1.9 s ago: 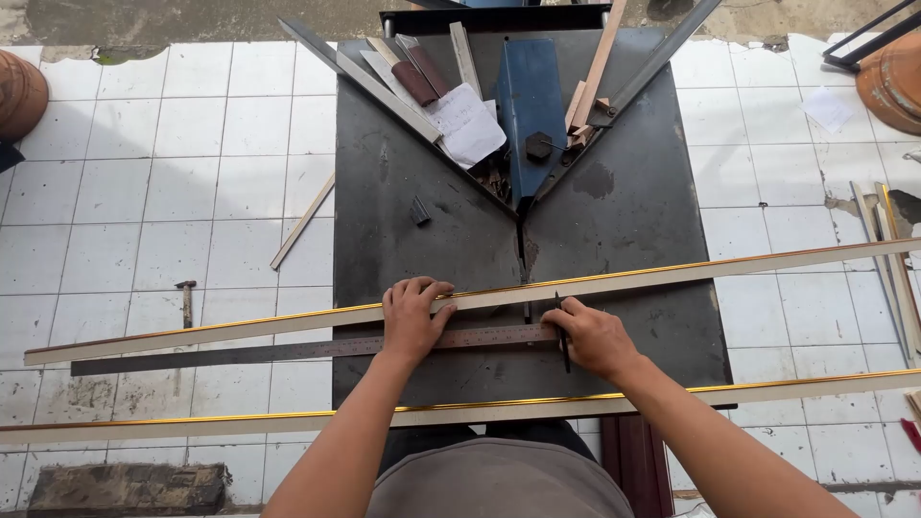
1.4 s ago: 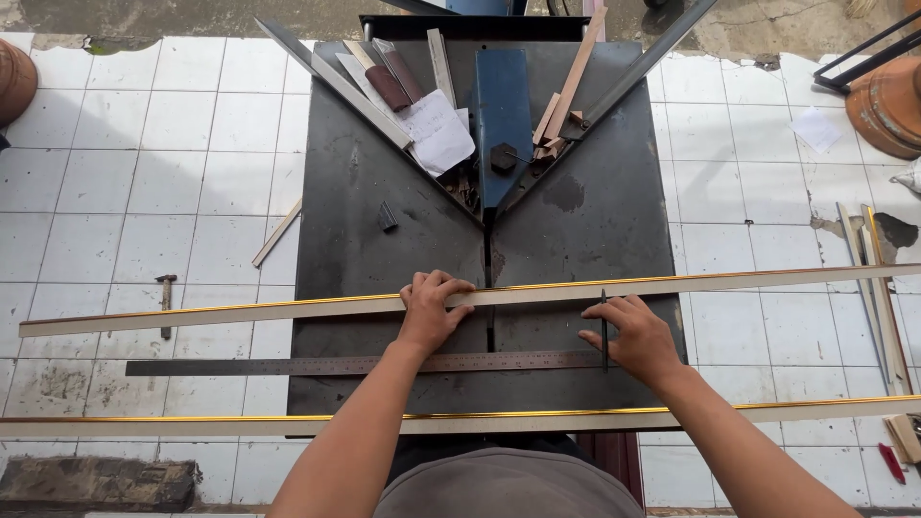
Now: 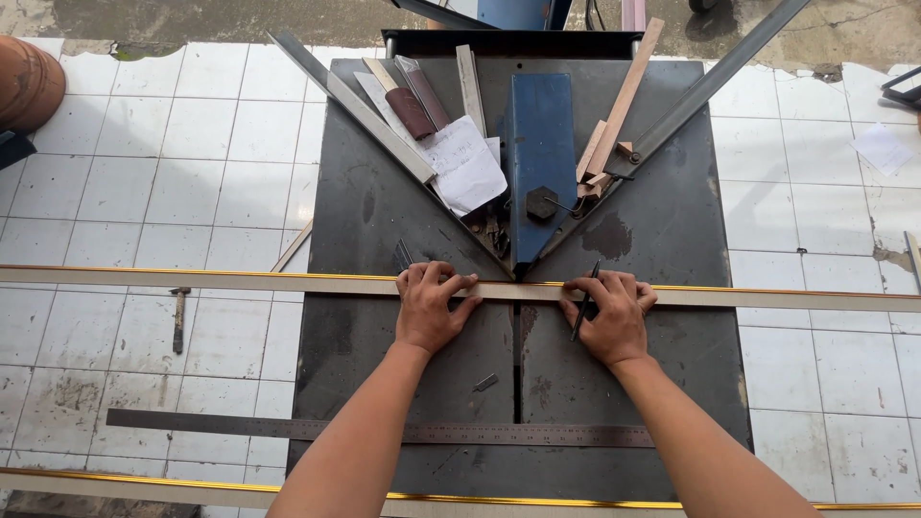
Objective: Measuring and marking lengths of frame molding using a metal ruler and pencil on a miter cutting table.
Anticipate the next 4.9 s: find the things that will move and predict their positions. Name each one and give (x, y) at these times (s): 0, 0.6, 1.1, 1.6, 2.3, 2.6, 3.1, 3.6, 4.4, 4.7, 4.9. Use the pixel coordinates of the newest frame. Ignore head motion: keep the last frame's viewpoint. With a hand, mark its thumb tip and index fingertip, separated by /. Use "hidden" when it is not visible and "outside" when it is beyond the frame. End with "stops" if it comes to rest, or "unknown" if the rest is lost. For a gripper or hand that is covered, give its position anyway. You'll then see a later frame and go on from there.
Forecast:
black pencil: (584, 304) (586, 308) (587, 309) (580, 319) (682, 347) (563, 363) (717, 359) (642, 349) (577, 340) (571, 315) (557, 309)
long gold-edged molding strip: (497, 289) (497, 294) (504, 296) (741, 323) (712, 348) (653, 354) (636, 342) (556, 342) (468, 325) (452, 314) (444, 305)
cut molding piece with black back: hidden hidden hidden (255, 322) (248, 345) (252, 349) (260, 353) (259, 352) (293, 350) stops
left hand: (477, 297)/(472, 283) (479, 302)/(472, 290) (480, 305)/(471, 292) (483, 346)/(476, 326) (485, 360)/(492, 325) (488, 362)/(493, 325) (493, 366)/(497, 328) (493, 365)/(496, 326) (492, 366)/(489, 322) (479, 361)/(476, 316) (476, 359)/(472, 315)
right hand: (563, 300)/(572, 287) (565, 302)/(572, 295) (564, 305)/(573, 296) (558, 317)/(563, 306) (655, 337)/(655, 332) (537, 340)/(531, 337) (682, 350)/(686, 345) (608, 340)/(616, 326) (555, 337)/(555, 321) (548, 323)/(548, 302) (541, 322)/(533, 305)

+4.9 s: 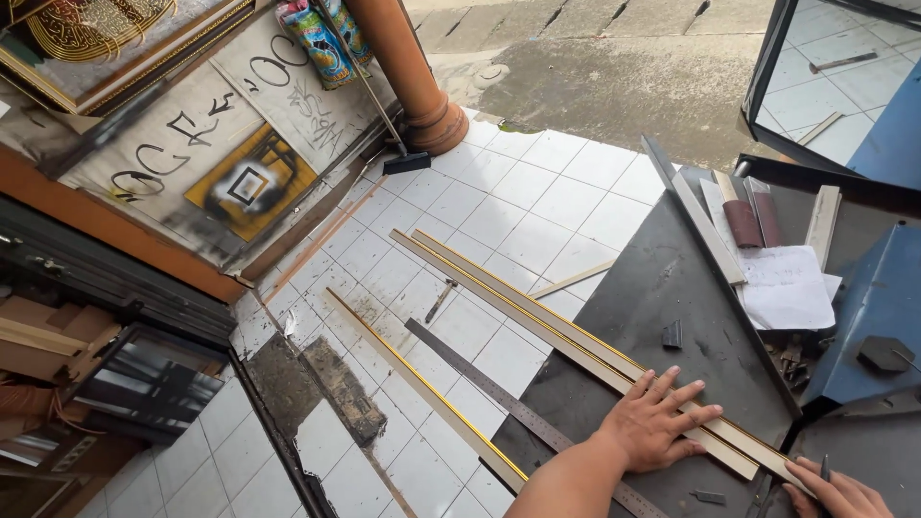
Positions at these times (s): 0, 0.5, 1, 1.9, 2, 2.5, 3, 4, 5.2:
black pencil: (825, 482) (866, 482) (834, 506) outside outside (901, 505) (899, 504) (912, 481) outside
long gold-edged molding strip: (676, 396) (661, 394) (685, 406) (795, 451) (787, 445) (803, 421) (804, 407) outside outside
cut molding piece with black back: (551, 338) (550, 337) (540, 333) (530, 317) (528, 314) (541, 300) (547, 294) (554, 283) (600, 428)
cut gold-edged molding piece: hidden hidden hidden hidden hidden hidden hidden (561, 273) (601, 421)
left hand: (704, 449)/(719, 408) (700, 446)/(714, 402) (699, 446)/(710, 403) (711, 441)/(722, 404) (712, 441)/(723, 404) (734, 425)/(744, 387) (738, 415)/(747, 380) (746, 398)/(756, 363) outside
right hand: (791, 483)/(790, 457) (802, 478)/(809, 469) (802, 479)/(811, 470) (844, 499)/(848, 490) (843, 501)/(848, 490) (866, 482)/(868, 472) (874, 474)/(870, 461) (884, 453)/(884, 447) outside

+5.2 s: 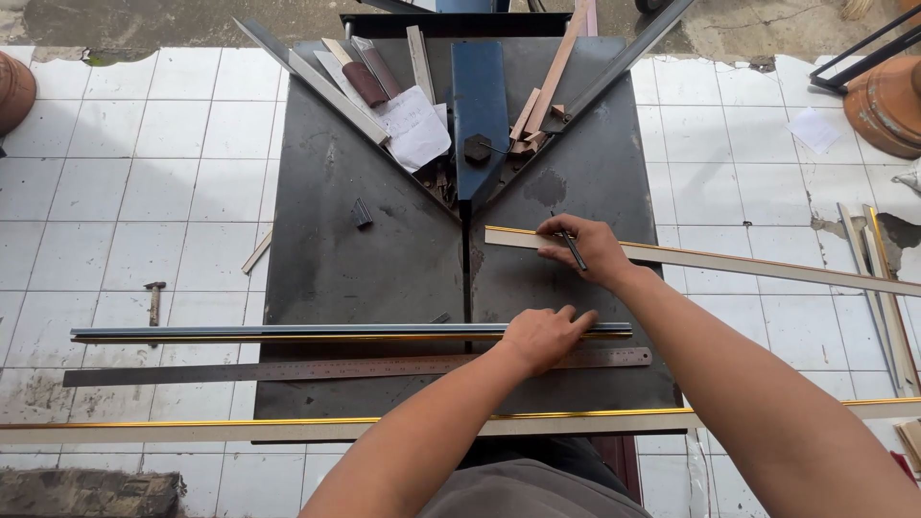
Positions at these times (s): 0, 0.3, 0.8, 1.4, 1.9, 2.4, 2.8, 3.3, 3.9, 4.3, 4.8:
metal ruler: (360, 367) (360, 367) (360, 367) (360, 367) (360, 367) (382, 362) (386, 364) (432, 294) (468, 290) (438, 283) (440, 281)
black pencil: (573, 250) (550, 276) (467, 306) (483, 314) (362, 381) (434, 356) (417, 388) (490, 319) (512, 304) (499, 290) (496, 287)
long gold-edged molding strip: (712, 262) (714, 260) (644, 295) (526, 313) (503, 330) (503, 330) (503, 330) (503, 330) (433, 288) (373, 273) (369, 272)
cut molding piece with black back: (345, 337) (358, 355) (423, 349) stops
cut gold-edged molding piece: (345, 329) (364, 344) (427, 329) stops
left hand: (580, 340)/(591, 315) (655, 362)/(636, 335) (402, 304)/(394, 311) (211, 308)/(210, 311) (218, 406)/(226, 404) (356, 401)/(362, 371) (345, 401)/(357, 372) (229, 317)/(215, 310) (118, 267)/(117, 266) (77, 252)/(66, 247) (77, 253)/(78, 252)
right hand: (539, 249)/(540, 229) (523, 282)/(518, 262) (438, 311)/(433, 291) (469, 316)/(461, 295) (328, 383)/(332, 372) (430, 360)/(413, 346) (403, 401)/(393, 372) (461, 325)/(467, 315) (492, 310)/(492, 295) (485, 299)/(477, 278) (486, 298)/(478, 269)

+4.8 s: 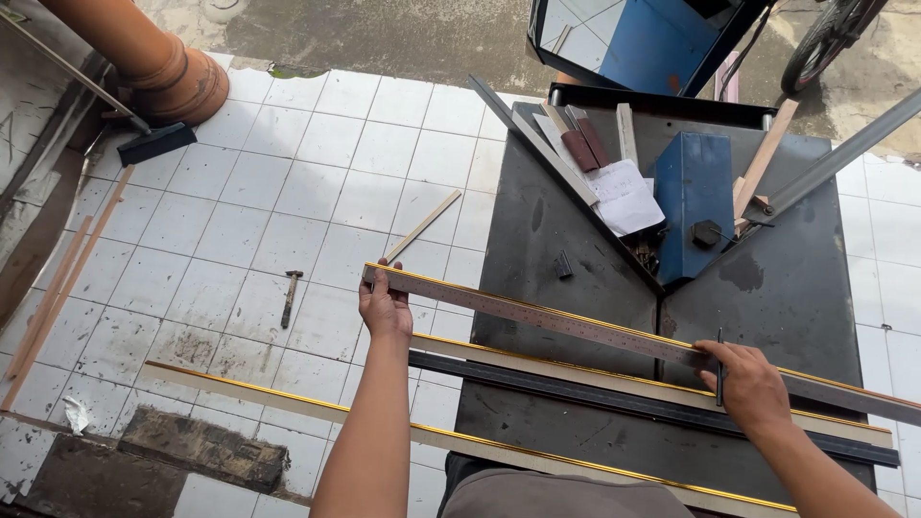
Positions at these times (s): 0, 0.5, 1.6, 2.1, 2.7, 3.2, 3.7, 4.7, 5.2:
metal ruler: (640, 344) (633, 344) (606, 339) (590, 342) (570, 335) (566, 339) (559, 339) (541, 339) (540, 341)
black pencil: (719, 367) (704, 367) (703, 371) (738, 377) (720, 380) (731, 391) (759, 354) (773, 359) (764, 358)
long gold-edged molding strip: (651, 341) (640, 339) (631, 338) (629, 343) (619, 334) (624, 336) (618, 335) (607, 334) (605, 335)
left hand: (379, 270)/(372, 267) (397, 270)/(391, 264) (464, 308)/(465, 295) (441, 314)/(441, 305) (440, 307)/(441, 299) (437, 310)/(441, 300) (430, 312)/(438, 299) (413, 305)/(417, 305) (415, 305)/(419, 306)
right hand: (704, 375)/(700, 346) (693, 371)/(685, 346) (688, 372)/(683, 354) (714, 350)/(696, 341) (702, 367)/(691, 353) (717, 376)/(702, 360) (736, 349)/(728, 343) (751, 361)/(742, 354) (742, 360)/(734, 354)

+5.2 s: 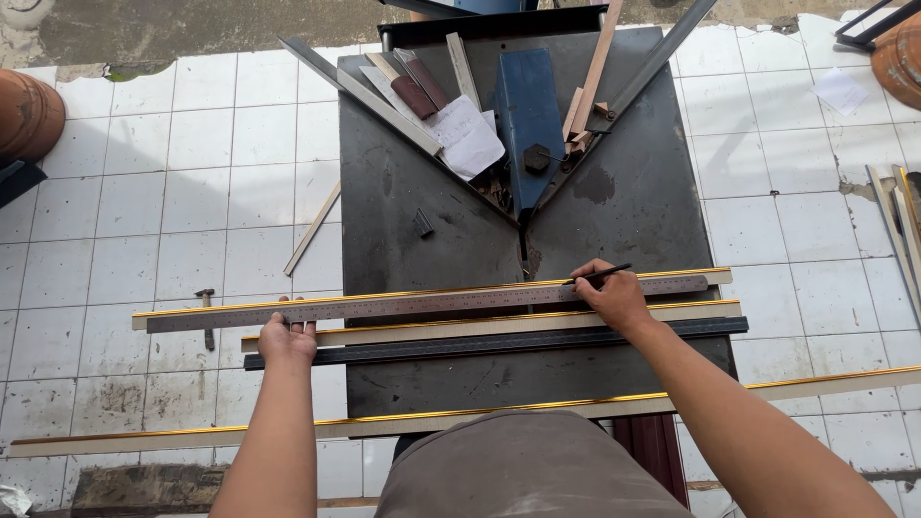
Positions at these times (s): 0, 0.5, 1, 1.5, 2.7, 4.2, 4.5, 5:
metal ruler: (429, 304) (431, 305) (430, 305) (430, 304) (451, 294) (502, 368) stops
long gold-edged molding strip: (433, 296) (435, 298) (435, 297) (435, 296) (463, 274) (457, 270) stops
left hand: (272, 308)/(284, 306) (274, 314)/(284, 309) (274, 310)/(283, 309) (273, 309)/(283, 309) (265, 315)/(275, 318) (437, 324)/(442, 324) (426, 232)/(428, 229) (127, 264)/(152, 254)
right hand: (579, 280)/(575, 276) (580, 281)/(575, 276) (580, 280)/(574, 276) (580, 282)/(574, 279) (572, 298)/(568, 284) (600, 293)/(600, 287) (525, 210)/(522, 199) (299, 204)/(310, 184)

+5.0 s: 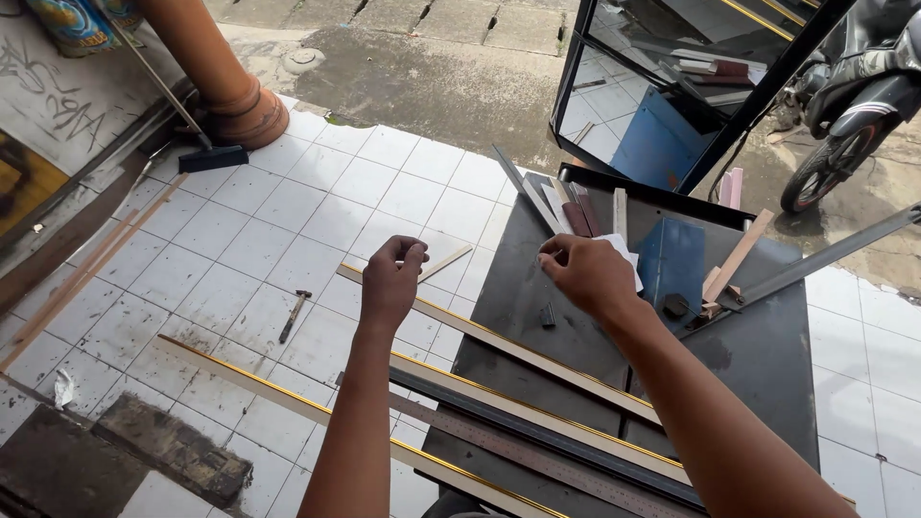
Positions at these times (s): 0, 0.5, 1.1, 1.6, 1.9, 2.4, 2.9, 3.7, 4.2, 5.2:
long gold-edged molding strip: (540, 361) (540, 361) (543, 370) (513, 337) (515, 325) (522, 330) (526, 330) (534, 326) (478, 355) (480, 348)
short molding offcut: hidden hidden hidden hidden hidden hidden hidden hidden (782, 391) (451, 243)
left hand: (416, 247)/(424, 247) (387, 246)/(406, 283) (635, 406)/(644, 393) (597, 359)/(602, 352) (596, 348)/(603, 336) (601, 350)/(607, 337) (604, 349)/(609, 340) (603, 351)/(610, 341) (623, 400)/(631, 387) (432, 284)/(405, 254)
right hand: (543, 258)/(546, 249) (521, 293)/(525, 287) (741, 452)/(739, 438) (703, 399)/(704, 387) (695, 381)/(699, 372) (701, 385)/(706, 372) (698, 387)/(706, 377) (699, 386)/(707, 375) (769, 397)/(767, 369) (517, 314)/(506, 305)

